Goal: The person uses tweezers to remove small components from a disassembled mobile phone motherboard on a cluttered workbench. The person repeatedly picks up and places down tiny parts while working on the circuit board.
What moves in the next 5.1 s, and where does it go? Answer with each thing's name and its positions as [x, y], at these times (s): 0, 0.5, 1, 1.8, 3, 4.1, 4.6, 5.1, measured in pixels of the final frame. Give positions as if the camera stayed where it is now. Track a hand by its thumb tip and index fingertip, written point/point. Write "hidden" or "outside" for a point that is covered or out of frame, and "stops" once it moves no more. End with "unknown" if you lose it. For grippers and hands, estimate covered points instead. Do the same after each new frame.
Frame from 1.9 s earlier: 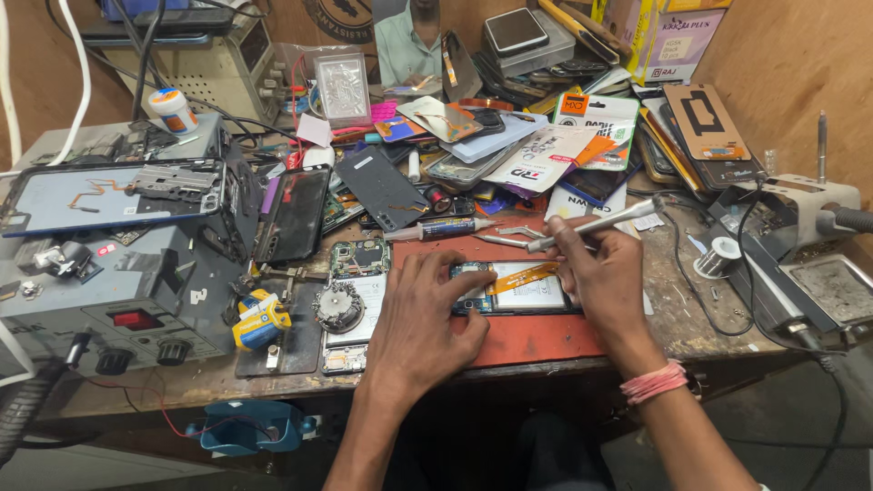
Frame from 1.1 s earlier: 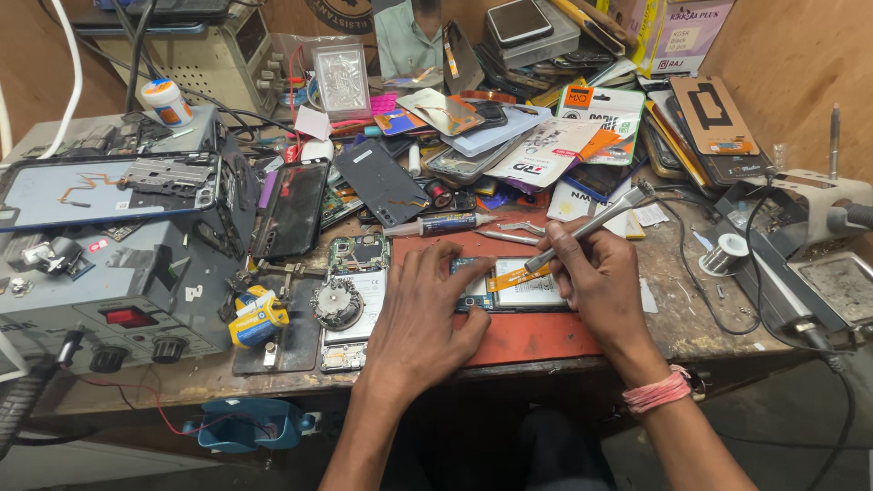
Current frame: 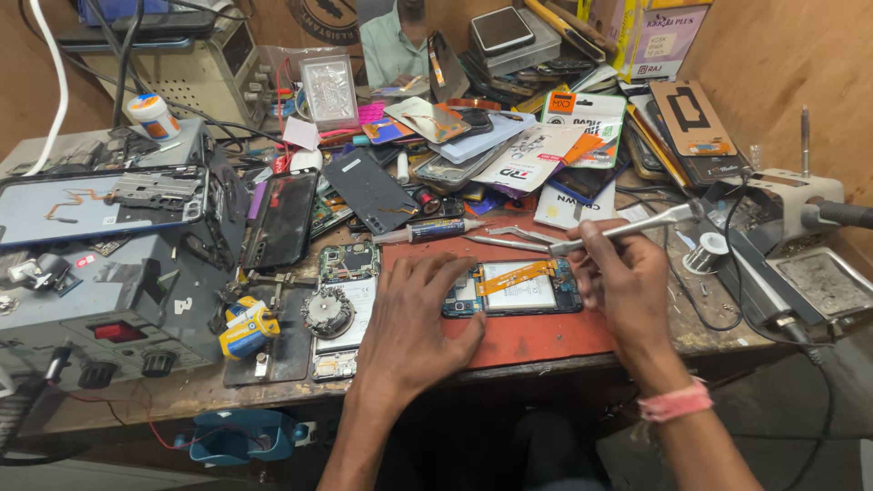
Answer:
silver screwdriver: [628, 229] [626, 241] [650, 242] [614, 250] [630, 263] stops
open blue phone with white battery: [511, 288] [514, 287] [519, 286] [514, 286] [511, 266] [503, 253] [512, 249] [512, 249]
dark gray phone back cover: [370, 190] [370, 190] [370, 190] [370, 190] [370, 190] [370, 190] [370, 190] [364, 160]
left hand: [478, 318]/[466, 261] [486, 313]/[461, 256] [491, 318]/[474, 258] [494, 319]/[468, 248] [486, 298]/[461, 240] [334, 305]/[364, 263] [336, 226]/[329, 213] [329, 198]/[312, 186]
right hand: [587, 228]/[572, 240] [591, 254]/[586, 258] [611, 250]/[606, 269] [619, 270]/[632, 247] [659, 263]/[674, 240] [516, 284]/[521, 271] stops

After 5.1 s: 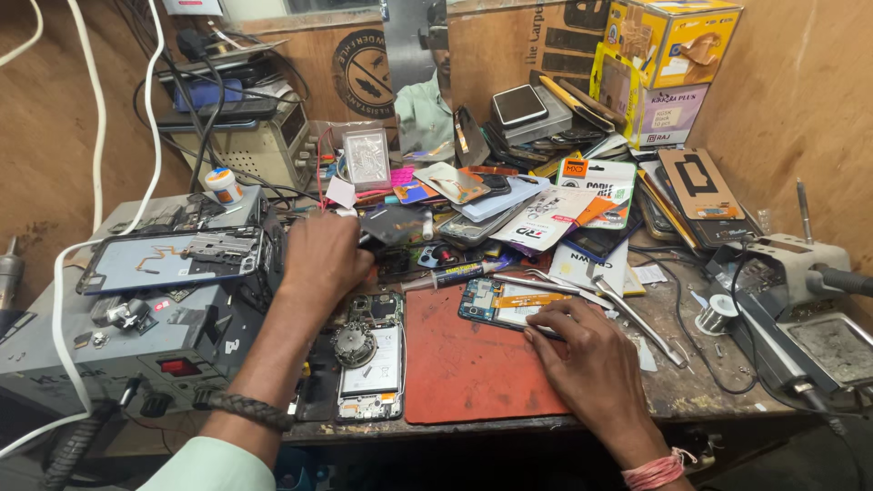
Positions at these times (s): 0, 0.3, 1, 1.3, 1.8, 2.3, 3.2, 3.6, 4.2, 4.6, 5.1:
open blue phone with white battery: [516, 306] [516, 306] [516, 306] [516, 306] [516, 306] [523, 307] [524, 285] [524, 287] [505, 227] [553, 222] [531, 231]
open phone with green motherboard: hidden hidden [517, 324] [531, 360] [523, 374] [518, 373] [505, 353] stops
dark gray phone back cover: [391, 224] [387, 224] [385, 258] stops
metal tweezers: [543, 329] [547, 328] hidden hidden hidden hidden hidden hidden [556, 323] [566, 315] [566, 319]
orange flex ribbon cable: hidden hidden hidden hidden [528, 372] [523, 371] [516, 349] stops
left hand: [360, 257]/[346, 246] [355, 228]/[342, 220] [471, 319]/[477, 303] [486, 385]/[500, 355] [473, 409]/[472, 374] [499, 332]/[502, 269] [521, 312]/[489, 259] [508, 319]/[488, 268] [483, 227]/[469, 219] [540, 218]/[537, 228] [483, 266]/[484, 253]
right hand: [530, 333]/[536, 324] [532, 334]/[540, 319] [581, 328]/[569, 296] [578, 345]/[560, 338] [541, 409]/[549, 344] [531, 415]/[541, 352] [530, 368]/[539, 337] [556, 335]/[563, 322] [560, 328]/[567, 322] [589, 310]/[589, 300] [579, 322]/[579, 304]

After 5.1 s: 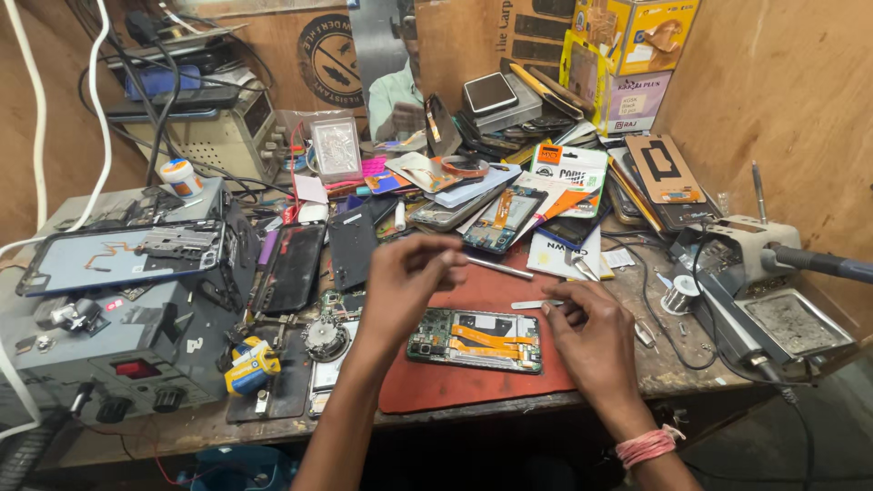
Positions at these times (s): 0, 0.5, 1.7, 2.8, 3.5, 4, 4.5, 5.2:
open phone with green motherboard: [475, 340] [474, 338] [502, 311] [498, 306] [495, 302] [492, 298] [488, 300] [474, 298]
orange flex ribbon cable: [484, 337] [482, 335] [507, 320] [504, 313] [501, 310] [504, 308] [501, 308] [494, 304]
left hand: [453, 253]/[455, 240] [458, 369]/[473, 290] [473, 305]/[457, 293] [469, 300]/[460, 296] [464, 299]/[463, 286] [464, 301]/[470, 299] [465, 306]/[469, 300] [463, 301]/[461, 296]
right hand: [547, 306]/[548, 289] [526, 324]/[520, 304] [500, 361]/[519, 283] [515, 361]/[520, 275] [517, 350]/[535, 259] [526, 339]/[532, 276] [534, 331]/[531, 268] [521, 320]/[517, 258]

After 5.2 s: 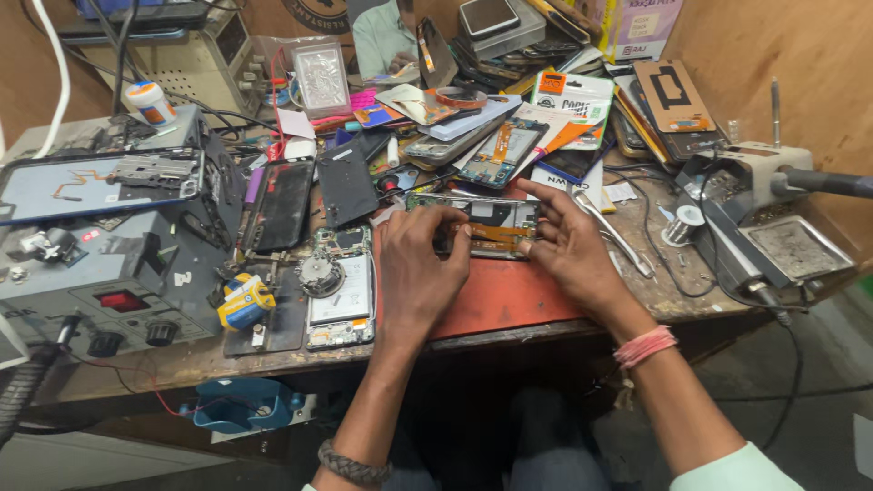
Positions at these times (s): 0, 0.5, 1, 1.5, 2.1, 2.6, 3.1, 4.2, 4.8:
orange flex ribbon cable: [495, 233] [492, 229] [510, 230] [484, 230] [477, 231] hidden hidden hidden [485, 226]
left hand: [463, 229]/[461, 223] [487, 240]/[474, 189] [492, 216]/[467, 194] [465, 222]/[456, 200] [401, 186]/[436, 201] [498, 218]/[487, 220] [514, 226]/[499, 207] [500, 228]/[497, 213] [479, 213]/[480, 206]
right hand: [522, 249]/[519, 185] [519, 245]/[515, 179] [395, 363]/[337, 328] [543, 222]/[542, 184] [518, 223]/[511, 207] [523, 219]/[518, 191] [526, 230]/[515, 189] stops

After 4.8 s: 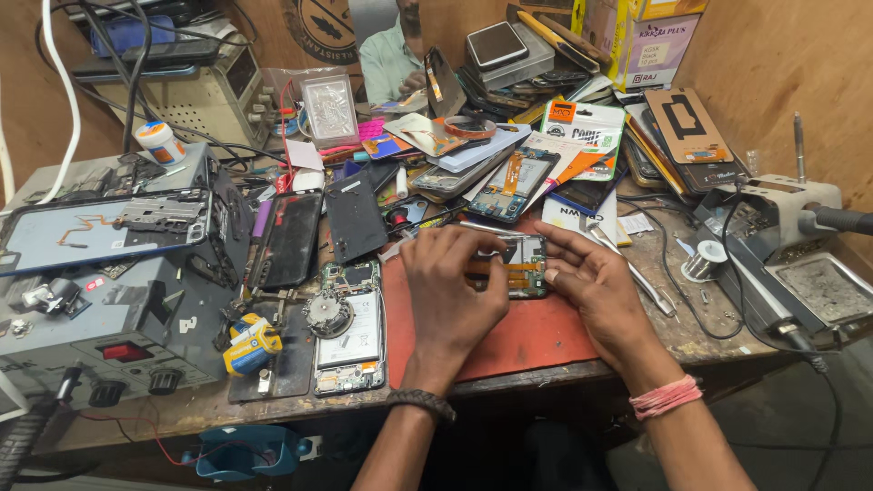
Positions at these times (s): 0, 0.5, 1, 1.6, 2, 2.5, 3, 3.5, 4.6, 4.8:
metal tweezers: hidden hidden hidden hidden hidden hidden hidden [580, 277] [566, 248] [584, 242]
left hand: [497, 258]/[498, 251] [518, 277]/[514, 273] [515, 281]/[520, 272] [510, 275]/[510, 265] [419, 236]/[443, 240] [466, 285]/[455, 270] [460, 287]/[454, 279] [464, 272]/[463, 252] [484, 294]/[485, 284] [483, 295]/[483, 283]
right hand: [545, 272]/[538, 228] [546, 271]/[539, 230] [547, 268]/[542, 229] [547, 267]/[543, 227] [549, 268]/[544, 227] [553, 270]/[541, 232] [551, 276]/[533, 239] [567, 269]/[554, 245] [561, 258]/[564, 244] [556, 265]/[561, 254]

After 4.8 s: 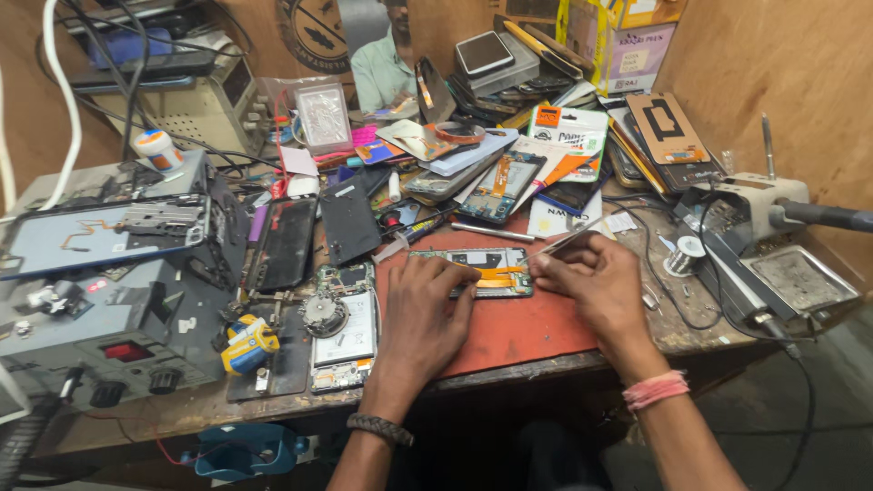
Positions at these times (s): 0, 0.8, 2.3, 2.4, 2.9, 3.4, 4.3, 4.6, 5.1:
open phone with green motherboard: [469, 273] [469, 271] [469, 273] [469, 273] [471, 273] [471, 275] [478, 289] stops
metal tweezers: [569, 239] [550, 248] [571, 245] [572, 246] [573, 248] [570, 253] [575, 243] stops
orange flex ribbon cable: [492, 271] [491, 271] [488, 272] [488, 272] [471, 262] [466, 259] [463, 271] [460, 249] hidden
left hand: [473, 290]/[472, 279] [472, 289]/[473, 278] [474, 289]/[475, 279] [474, 289]/[475, 279] [446, 271]/[448, 254] [445, 273]/[451, 256] [447, 284]/[441, 264] [436, 243]/[445, 228] [439, 246]/[449, 234]

